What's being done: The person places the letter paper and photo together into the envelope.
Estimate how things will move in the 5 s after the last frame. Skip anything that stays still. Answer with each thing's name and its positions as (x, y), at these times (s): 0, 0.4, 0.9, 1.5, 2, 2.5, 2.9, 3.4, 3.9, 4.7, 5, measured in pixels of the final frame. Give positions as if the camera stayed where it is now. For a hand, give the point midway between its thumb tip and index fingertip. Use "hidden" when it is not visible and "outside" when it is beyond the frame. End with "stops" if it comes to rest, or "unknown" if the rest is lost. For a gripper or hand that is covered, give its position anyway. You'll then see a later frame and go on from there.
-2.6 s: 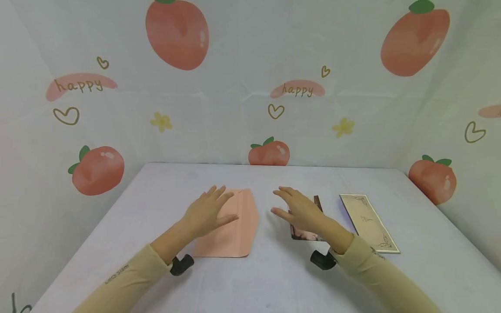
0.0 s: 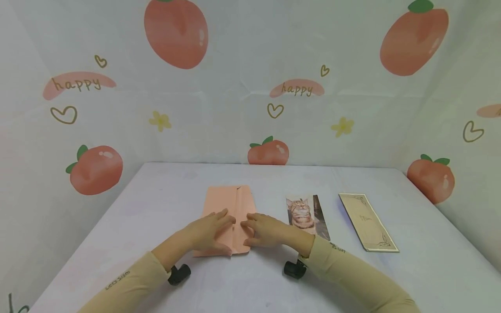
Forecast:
right hand: (241, 235) (241, 235) (243, 231) (263, 216) (288, 208) (315, 206) (320, 212) (320, 216) (321, 216) (319, 206) (318, 204)

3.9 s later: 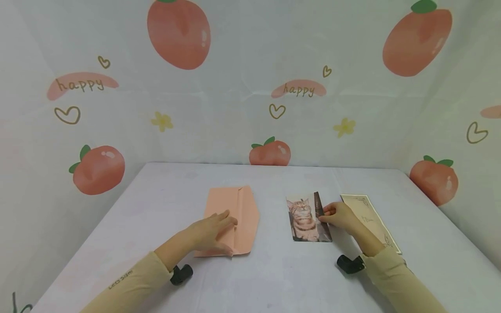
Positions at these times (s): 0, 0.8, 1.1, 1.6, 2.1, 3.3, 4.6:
cat photo: (308, 217) (306, 213) (305, 211) (303, 208) (297, 209) (283, 211) (267, 214)
right hand: (323, 217) (321, 207) (320, 205) (317, 201) (310, 201) (295, 202) (279, 204)

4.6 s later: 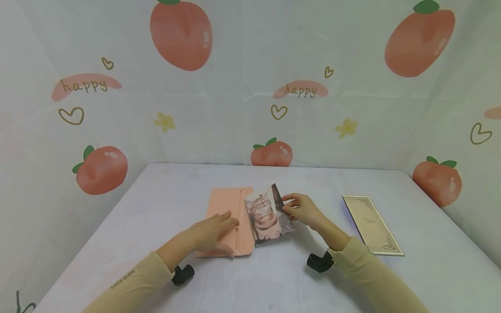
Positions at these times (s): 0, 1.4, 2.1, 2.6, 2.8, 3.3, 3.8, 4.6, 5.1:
cat photo: (268, 215) (262, 215) (257, 216) (250, 216) (247, 216) (244, 217) (241, 218) stops
right hand: (281, 205) (274, 207) (269, 206) (262, 206) (259, 207) (253, 210) (247, 213) (241, 215) (239, 216)

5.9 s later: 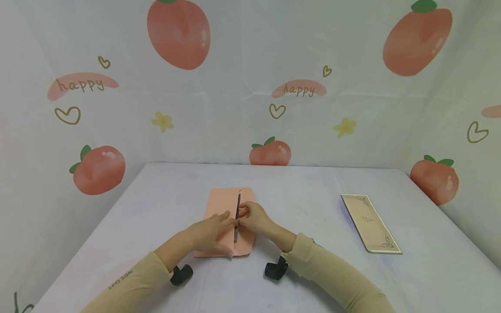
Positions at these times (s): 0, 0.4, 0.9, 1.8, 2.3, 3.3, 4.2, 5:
cream letter paper with ornate border: (370, 223) (370, 223) (370, 223) (370, 223) (370, 223) (370, 223) (368, 221) (358, 214)
right hand: (236, 216) (237, 215) (250, 213) (308, 204) (346, 201) (375, 214) (380, 212) (369, 202)

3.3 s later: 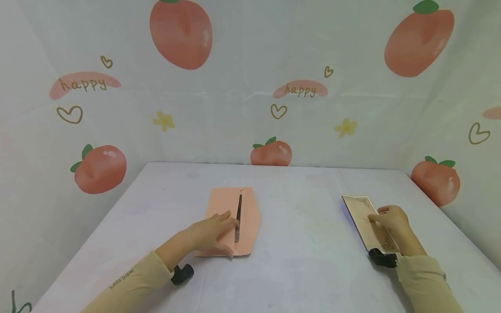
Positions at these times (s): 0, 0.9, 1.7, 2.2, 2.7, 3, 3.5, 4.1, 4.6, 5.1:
cream letter paper with ornate border: (371, 223) (369, 221) (359, 215) (352, 212) (341, 209) (334, 209) (325, 208) (314, 205) (301, 203) (290, 204)
right hand: (376, 215) (381, 213) (370, 203) (362, 201) (352, 198) (344, 197) (335, 197) (326, 194) (312, 193) (302, 193)

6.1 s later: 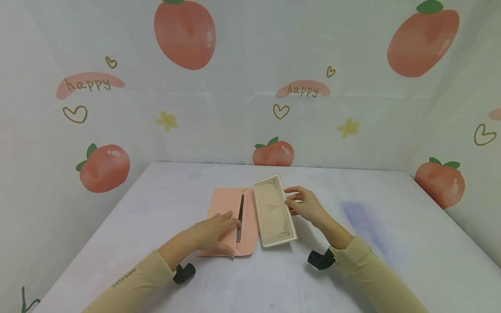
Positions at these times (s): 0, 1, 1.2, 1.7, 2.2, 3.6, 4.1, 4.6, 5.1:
cream letter paper with ornate border: (274, 210) (263, 215) (261, 215) (259, 216) (254, 217) (246, 219) stops
right hand: (284, 197) (271, 201) (270, 201) (266, 203) (263, 205) (251, 211) (248, 212) stops

